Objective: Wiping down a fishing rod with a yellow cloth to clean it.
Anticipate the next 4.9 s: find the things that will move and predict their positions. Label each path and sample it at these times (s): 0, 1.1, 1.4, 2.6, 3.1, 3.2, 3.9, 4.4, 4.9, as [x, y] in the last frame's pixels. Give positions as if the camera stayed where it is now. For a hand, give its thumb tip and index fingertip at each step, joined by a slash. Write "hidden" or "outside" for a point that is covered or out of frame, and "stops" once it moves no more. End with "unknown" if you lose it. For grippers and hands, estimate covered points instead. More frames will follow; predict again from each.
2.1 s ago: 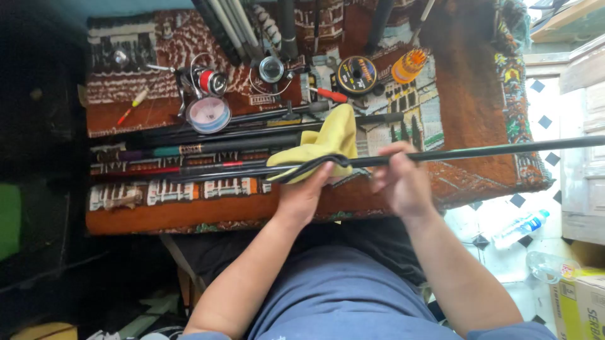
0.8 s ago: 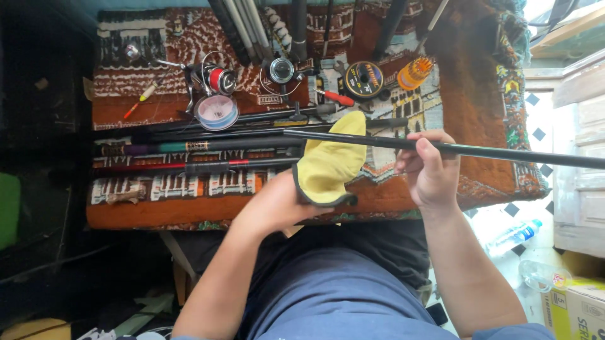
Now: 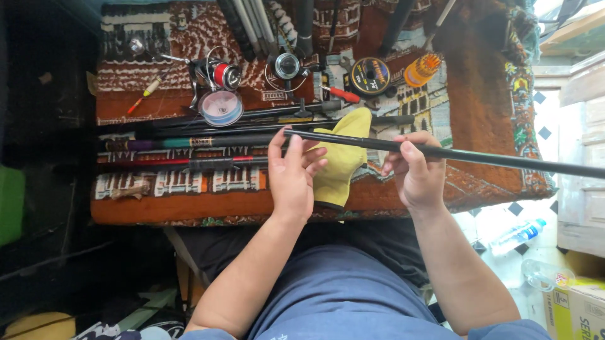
black telescopic fishing rod: [473, 158] [497, 164] [487, 165] [476, 149] [449, 140] [447, 140] [442, 138] [445, 133] [464, 136]
left hand: [294, 137]/[290, 131] [342, 155]/[351, 142] [317, 148]/[327, 136] [328, 154]/[326, 135] [312, 148]/[305, 150] [307, 145]/[300, 149] [298, 138]/[299, 142] [295, 130]/[294, 140] [276, 126]/[275, 136]
right hand: [405, 142]/[397, 141] [396, 153]/[390, 152] [395, 152]/[390, 152] [371, 150]/[364, 151] [351, 145]/[341, 146] [349, 145]/[340, 154] [302, 152]/[301, 136] [308, 143]/[308, 138] [322, 139]/[325, 136]

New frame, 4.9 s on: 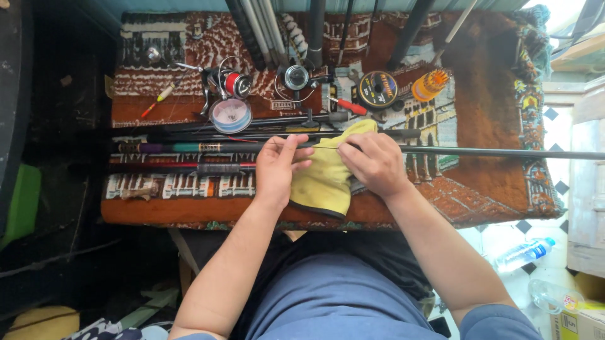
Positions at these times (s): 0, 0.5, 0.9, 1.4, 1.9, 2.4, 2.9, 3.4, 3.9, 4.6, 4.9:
yellow cloth with dark trim: [326, 172] [326, 172] [326, 172] [337, 169] [310, 151] [306, 149] [300, 155] [290, 150] [298, 146] [290, 139] [321, 142]
left hand: [293, 135]/[291, 144] [285, 134]/[290, 142] [311, 144]/[309, 135] [329, 153]/[319, 148] [273, 150]/[277, 131] [285, 164]/[284, 130] [286, 146]/[303, 142] [273, 142]/[282, 135] [276, 136]/[278, 130] [255, 138]/[259, 137] [306, 151]/[305, 148]
right hand: [337, 150]/[340, 147] [352, 142]/[353, 142] [351, 143]/[352, 143] [355, 144]/[356, 142] [358, 144]/[345, 142] [360, 145]/[343, 144] [361, 145]/[346, 143] [363, 145]/[346, 144] [355, 150]/[342, 148] [346, 154]/[345, 150] [344, 156]/[341, 152]

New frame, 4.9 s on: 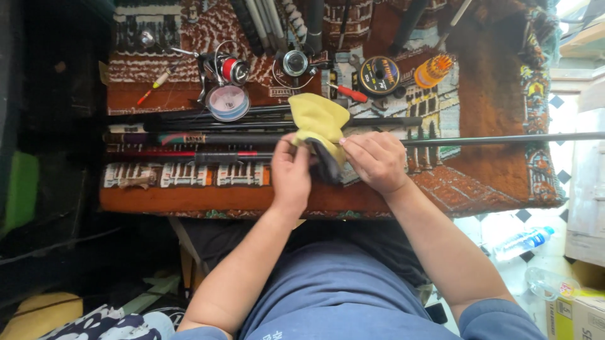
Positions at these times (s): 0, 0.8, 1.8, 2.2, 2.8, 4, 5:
yellow cloth with dark trim: [320, 132] [295, 134] [311, 137] [313, 136] [318, 140] [318, 142] [310, 138]
left hand: [305, 142]/[304, 139] [271, 136]/[273, 135] [306, 147]/[303, 141] [314, 150]/[310, 144] [322, 152]/[319, 146] [315, 153]/[313, 154] [297, 148]/[295, 150]
right hand: [344, 147]/[341, 143] [344, 145]/[343, 143] [347, 152]/[336, 148] [345, 151]/[334, 147] [344, 151]/[338, 152] [346, 151]/[335, 154] [343, 151]/[332, 150]

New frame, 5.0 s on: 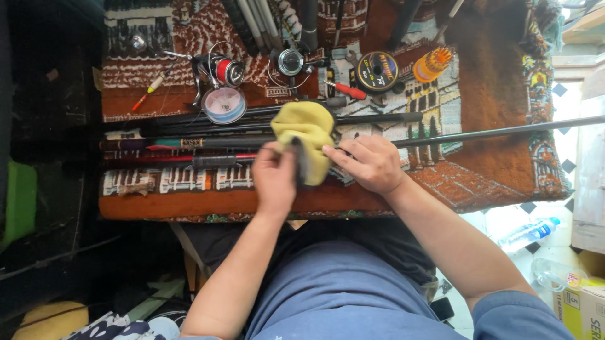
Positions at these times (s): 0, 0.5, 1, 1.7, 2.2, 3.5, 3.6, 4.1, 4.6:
yellow cloth with dark trim: [304, 138] [308, 139] [310, 139] [312, 139] [313, 138] [286, 139] [274, 138] [298, 143] [306, 141]
left hand: [292, 148]/[290, 150] [299, 153]/[298, 153] [303, 154]/[301, 157] [312, 153]/[310, 154] [314, 150]/[311, 149] [260, 144]/[258, 137] [250, 143]/[247, 137] [278, 153]/[274, 145] [296, 152]/[294, 149]

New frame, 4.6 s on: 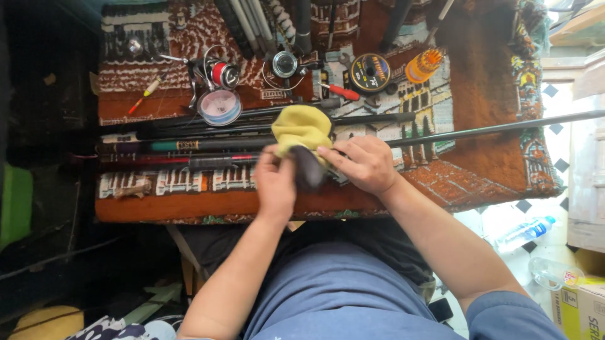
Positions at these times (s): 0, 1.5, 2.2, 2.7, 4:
black telescopic fishing rod: [468, 132] [468, 130] [473, 127] [476, 140] [473, 166]
left hand: [293, 153]/[290, 149] [283, 153]/[282, 152] [310, 154]/[308, 155] [287, 147]/[286, 145] [304, 154]/[302, 152]

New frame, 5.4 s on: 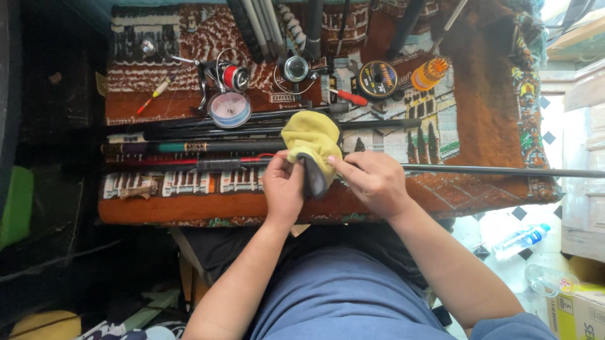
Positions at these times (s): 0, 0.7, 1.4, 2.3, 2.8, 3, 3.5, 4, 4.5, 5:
left hand: [300, 160]/[300, 156] [284, 157]/[286, 153] [303, 162]/[302, 159] [312, 166]/[308, 163] [312, 167]/[311, 167] [289, 165]/[289, 162] [286, 158]/[286, 160] [306, 160]/[304, 163] [313, 167]/[313, 166] [319, 170]/[318, 164]

